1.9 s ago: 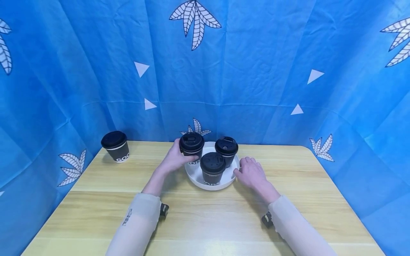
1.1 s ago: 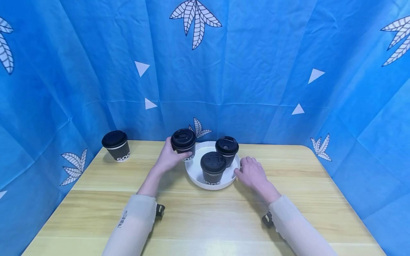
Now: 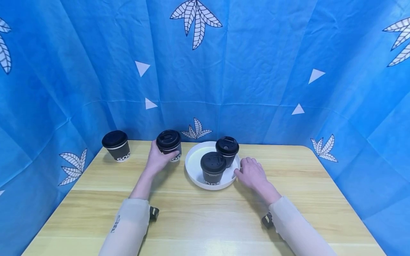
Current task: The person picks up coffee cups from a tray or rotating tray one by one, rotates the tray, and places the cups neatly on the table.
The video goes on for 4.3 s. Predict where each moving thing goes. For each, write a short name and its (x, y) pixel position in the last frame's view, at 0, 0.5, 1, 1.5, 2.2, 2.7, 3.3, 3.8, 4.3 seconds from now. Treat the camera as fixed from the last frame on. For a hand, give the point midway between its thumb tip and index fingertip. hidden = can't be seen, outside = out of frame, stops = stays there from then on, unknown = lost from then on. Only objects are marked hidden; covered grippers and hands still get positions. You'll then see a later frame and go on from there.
black lidded coffee cup: (169, 145) (160, 143) (152, 144) (147, 145) (141, 145) stops
left hand: (166, 146) (157, 144) (148, 144) (142, 145) (135, 146) (134, 147) (133, 149) (132, 146) (150, 143)

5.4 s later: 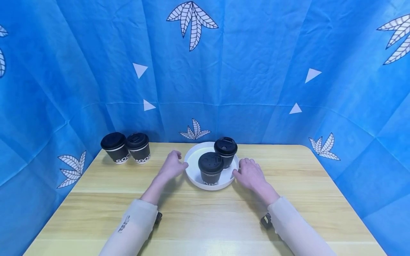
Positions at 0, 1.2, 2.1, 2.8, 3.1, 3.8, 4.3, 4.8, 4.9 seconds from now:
black lidded coffee cup: (211, 169) (209, 168) (205, 167) (201, 164) (199, 164) (198, 162) (196, 160) stops
black lidded coffee cup: (226, 151) (226, 153) (225, 155) (225, 157) (224, 158) (223, 160) (222, 161) stops
right hand: (235, 170) (237, 159) (235, 164) (236, 165) (237, 162) (236, 163) stops

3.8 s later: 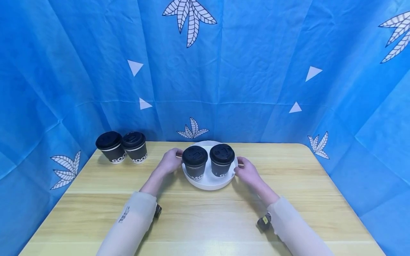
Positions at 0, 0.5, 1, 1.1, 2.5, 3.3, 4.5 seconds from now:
left hand: (180, 157) (178, 161) (178, 162) (178, 162) (176, 158) (184, 157) (189, 155)

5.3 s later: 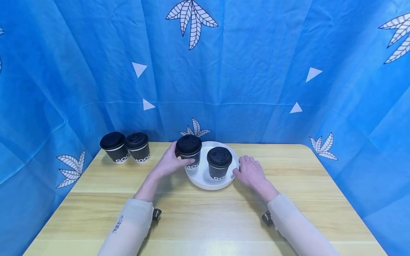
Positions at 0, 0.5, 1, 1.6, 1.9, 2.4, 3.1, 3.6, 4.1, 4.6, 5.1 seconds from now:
black lidded coffee cup: (190, 151) (184, 151) (176, 153) (162, 155) (155, 157) (141, 159) (121, 164) (110, 166) (103, 166) stops
left hand: (186, 151) (181, 150) (172, 152) (158, 154) (152, 155) (138, 157) (122, 164) (106, 166) (94, 167) stops

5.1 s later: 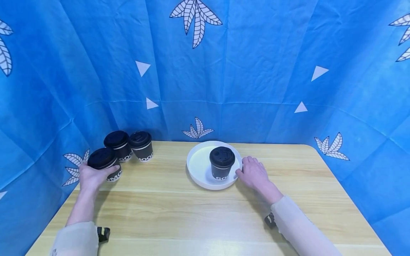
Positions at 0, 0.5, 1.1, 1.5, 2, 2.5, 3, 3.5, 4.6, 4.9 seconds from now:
left hand: (97, 165) (89, 158) (105, 146) (134, 144) (164, 146) (180, 159) (185, 165) (186, 164) (185, 157) (184, 159)
right hand: (239, 167) (238, 167) (239, 168) (238, 167) (238, 168) (238, 168) (238, 168) (238, 159) (239, 161) (239, 163)

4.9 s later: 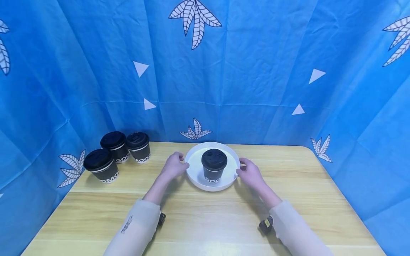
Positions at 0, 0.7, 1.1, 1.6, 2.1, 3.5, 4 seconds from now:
black lidded coffee cup: (214, 165) (211, 165) (210, 164) (207, 164) (206, 163) (202, 161) (201, 160)

